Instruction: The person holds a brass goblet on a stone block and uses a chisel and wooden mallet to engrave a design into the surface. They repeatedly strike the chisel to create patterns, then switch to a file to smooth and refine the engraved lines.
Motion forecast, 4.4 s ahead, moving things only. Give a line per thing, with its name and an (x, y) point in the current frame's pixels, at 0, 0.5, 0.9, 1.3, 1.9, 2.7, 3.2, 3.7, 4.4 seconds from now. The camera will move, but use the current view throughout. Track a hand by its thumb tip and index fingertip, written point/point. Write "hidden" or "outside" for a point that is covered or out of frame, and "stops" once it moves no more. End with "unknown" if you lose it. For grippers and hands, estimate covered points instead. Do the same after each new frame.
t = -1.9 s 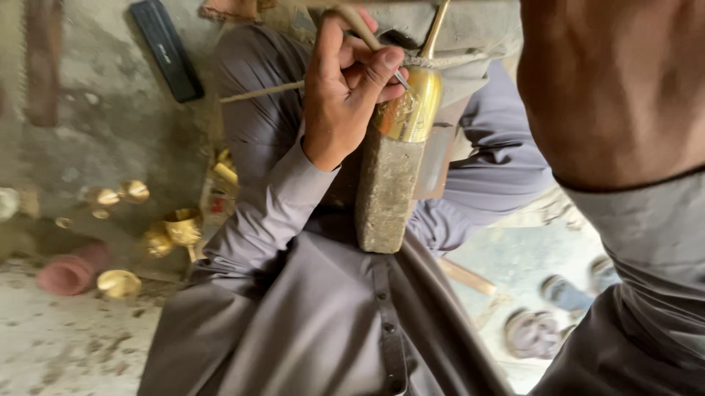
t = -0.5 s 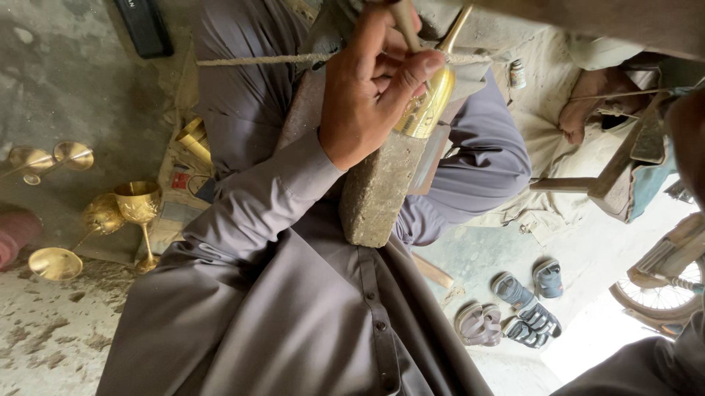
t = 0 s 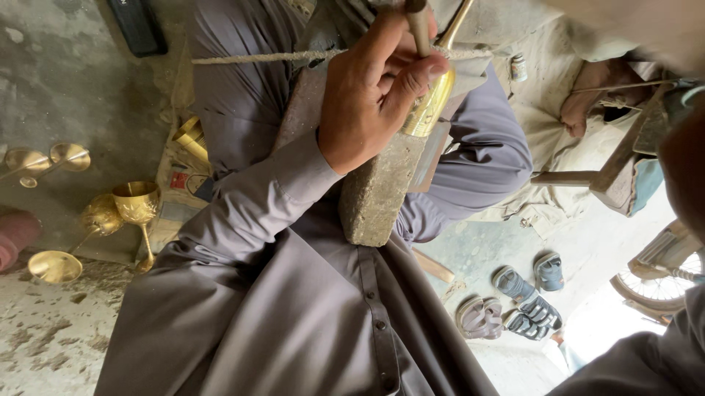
small metal engraving chisel: (422, 37) (431, 47) (443, 48) (444, 53) (451, 63) (467, 73) (464, 71) (480, 98) (472, 100)
flat wooden mallet stick: (639, 22) (621, 46) (609, 61) (625, 64) (629, 91) (595, 94) (570, 125) (644, 167) (565, 98)
left hand: (438, 66)/(430, 34) (445, 73)/(435, 48) (457, 74)/(447, 47) (462, 76)/(450, 52) (469, 87)/(465, 52) (476, 95)/(475, 52) (474, 90)/(481, 49) (480, 116)/(502, 77) (475, 123)/(489, 85)

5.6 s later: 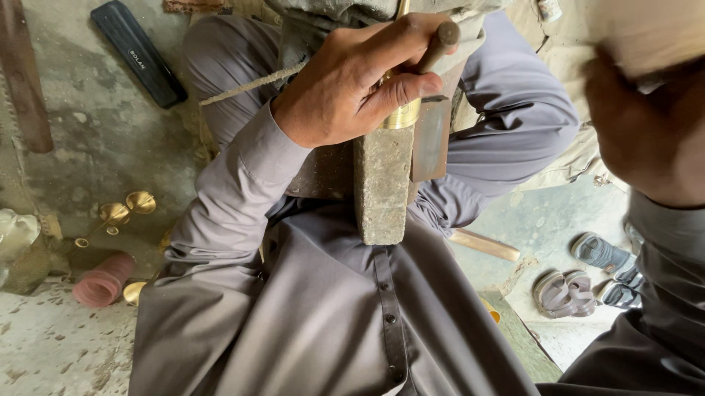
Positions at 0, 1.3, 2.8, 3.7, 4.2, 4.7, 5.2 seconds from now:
small metal engraving chisel: (426, 64) (379, 81) (379, 91) hidden hidden (378, 130) (414, 105)
flat wooden mallet stick: (659, 33) (547, 58) (553, 72) (641, 138) (677, 148) (673, 159) (659, 139)
left hand: (432, 91)/(435, 44) (406, 97)/(388, 83) (396, 103)/(389, 87) (397, 101)/(389, 85) (415, 105)/(405, 89) (418, 112)/(398, 101) (438, 116)/(418, 106)
right hand: (587, 75)/(611, 35) (631, 152)/(660, 111) (637, 176)/(636, 127) (702, 170)/outside (693, 155)/outside (673, 171)/outside (680, 154)/outside

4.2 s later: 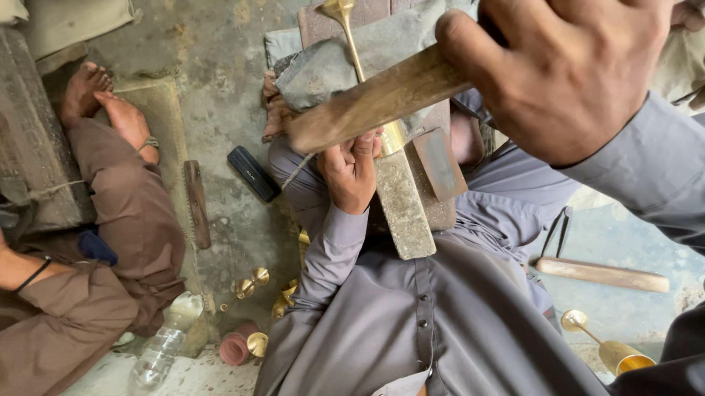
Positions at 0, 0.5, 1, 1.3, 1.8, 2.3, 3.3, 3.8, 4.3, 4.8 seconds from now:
small metal engraving chisel: hidden (357, 156) (360, 128) (356, 122) (398, 117) (390, 118) (360, 119) (361, 119) (364, 120) (393, 109)
flat wooden mallet stick: (452, 68) (462, 75) (464, 69) (502, 88) (595, 8) (472, 80) (414, 44) (406, 45) (421, 52) (495, 61)
left hand: (367, 129)/(361, 124) (378, 135)/(365, 134) (376, 128)/(368, 129) (369, 115)/(359, 106) (407, 134)/(397, 114) (398, 131)/(394, 114) (374, 131)/(369, 119) (373, 129)/(368, 116) (375, 129)/(370, 114) (401, 131)/(400, 110)
right hand: (480, 67)/(487, 42) (477, 82)/(504, 48) (500, 70)/(487, 51) (566, 100)/(552, 73) (503, 109)/(533, 77) (522, 84)/(521, 71) (447, 74)/(441, 43) (445, 78)/(438, 43) (477, 74)/(473, 53) (483, 115)/(516, 88)

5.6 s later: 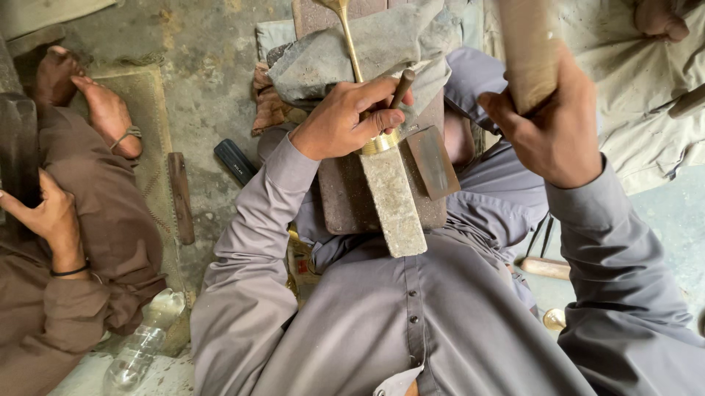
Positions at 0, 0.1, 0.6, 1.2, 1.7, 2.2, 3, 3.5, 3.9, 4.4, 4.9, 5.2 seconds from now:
small metal engraving chisel: (398, 96) (397, 97) (395, 98) (382, 98) (314, 115) (353, 93) (356, 108) (355, 108) (359, 109) (401, 97) (417, 110) (422, 120)
flat wooden mallet stick: (531, 61) (492, 85) (486, 88) (496, 87) (508, 153) (500, 146) (482, 37) (481, 31) (491, 67) (522, 78) (514, 124) (554, 143)
left hand: (405, 118)/(405, 102) (405, 118)/(405, 103) (402, 117)/(402, 103) (388, 110)/(390, 99) (336, 122)/(323, 105) (381, 115)/(363, 77) (371, 125)/(356, 97) (371, 124)/(357, 95) (374, 125)/(358, 102) (403, 118)/(396, 85) (406, 130)/(415, 99) (389, 119)/(430, 108)
right hand: (488, 98)/(519, 78) (496, 100)/(527, 77) (497, 103)/(531, 80) (502, 121)/(537, 96) (484, 184)/(512, 173) (479, 176)/(504, 165) (566, 96)/(545, 20) (556, 87)/(531, 40) (542, 89)/(535, 63) (533, 125)/(543, 95) (513, 163)/(524, 134) (496, 177)/(512, 155)

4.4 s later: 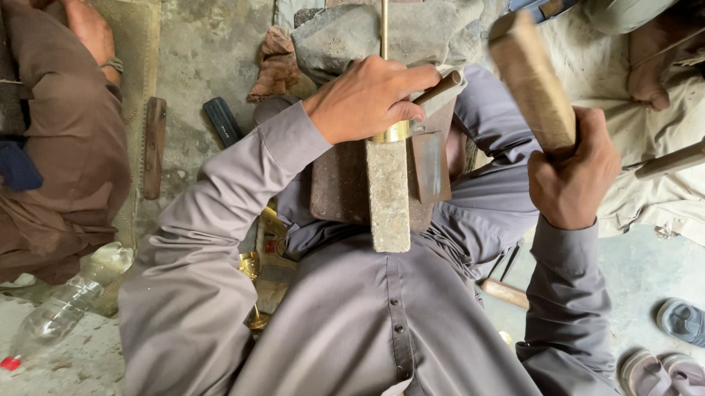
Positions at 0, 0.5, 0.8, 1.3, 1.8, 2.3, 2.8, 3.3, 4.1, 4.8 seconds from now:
small metal engraving chisel: (430, 95) (440, 112) (441, 123) (440, 113) (436, 130) (436, 127) (441, 235) hidden hidden hidden
flat wooden mallet stick: (543, 105) (521, 148) (551, 174) (580, 175) (535, 187) (518, 177) (535, 161) (531, 165) (532, 160) (530, 176)
left hand: (426, 116)/(427, 82) (424, 129)/(440, 101) (408, 116)/(451, 113) (419, 124)/(444, 103) (409, 121)/(448, 123) (400, 122)/(445, 119) (446, 228)/(482, 213) (549, 389)/(629, 376) outside/(698, 393) outside
right hand: (543, 151)/(559, 124) (512, 184)/(528, 159) (492, 195)/(511, 177) (502, 189)/(534, 170) (503, 193)/(528, 168) (524, 195)/(547, 174) (502, 194)/(524, 171) (499, 192)/(516, 176) (498, 194)/(514, 179) (503, 190)/(520, 176)

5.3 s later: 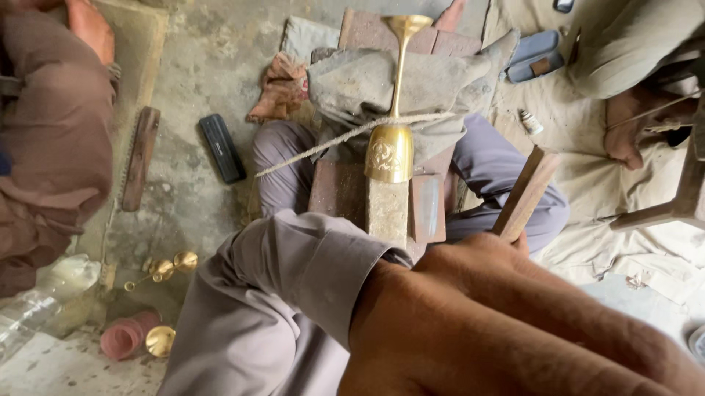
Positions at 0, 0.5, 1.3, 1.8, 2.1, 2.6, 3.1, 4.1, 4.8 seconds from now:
small metal engraving chisel: hidden (400, 146) (403, 147) (407, 145) (407, 137) (412, 139) (423, 149) (420, 157) (413, 163)
flat wooden mallet stick: (518, 209) (507, 237) (547, 116) (550, 147) (544, 143) (534, 135) (570, 135) (567, 160) (553, 157)
left hand: outside/(627, 384) (426, 172)/(414, 139) (416, 159)/(403, 135) (417, 159)/(409, 132) (418, 155)/(406, 126) (420, 160)/(414, 133) (424, 168)/(427, 138) (415, 166)/(433, 142) (414, 173)/(429, 150)
right hand: (480, 250)/(494, 238) (480, 259)/(493, 243) (570, 146)/(579, 112) (568, 154)/(567, 138) (566, 160)/(566, 135) (563, 163)/(561, 144) (545, 179)/(552, 156) (549, 189)/(558, 167) (553, 187)/(557, 161)

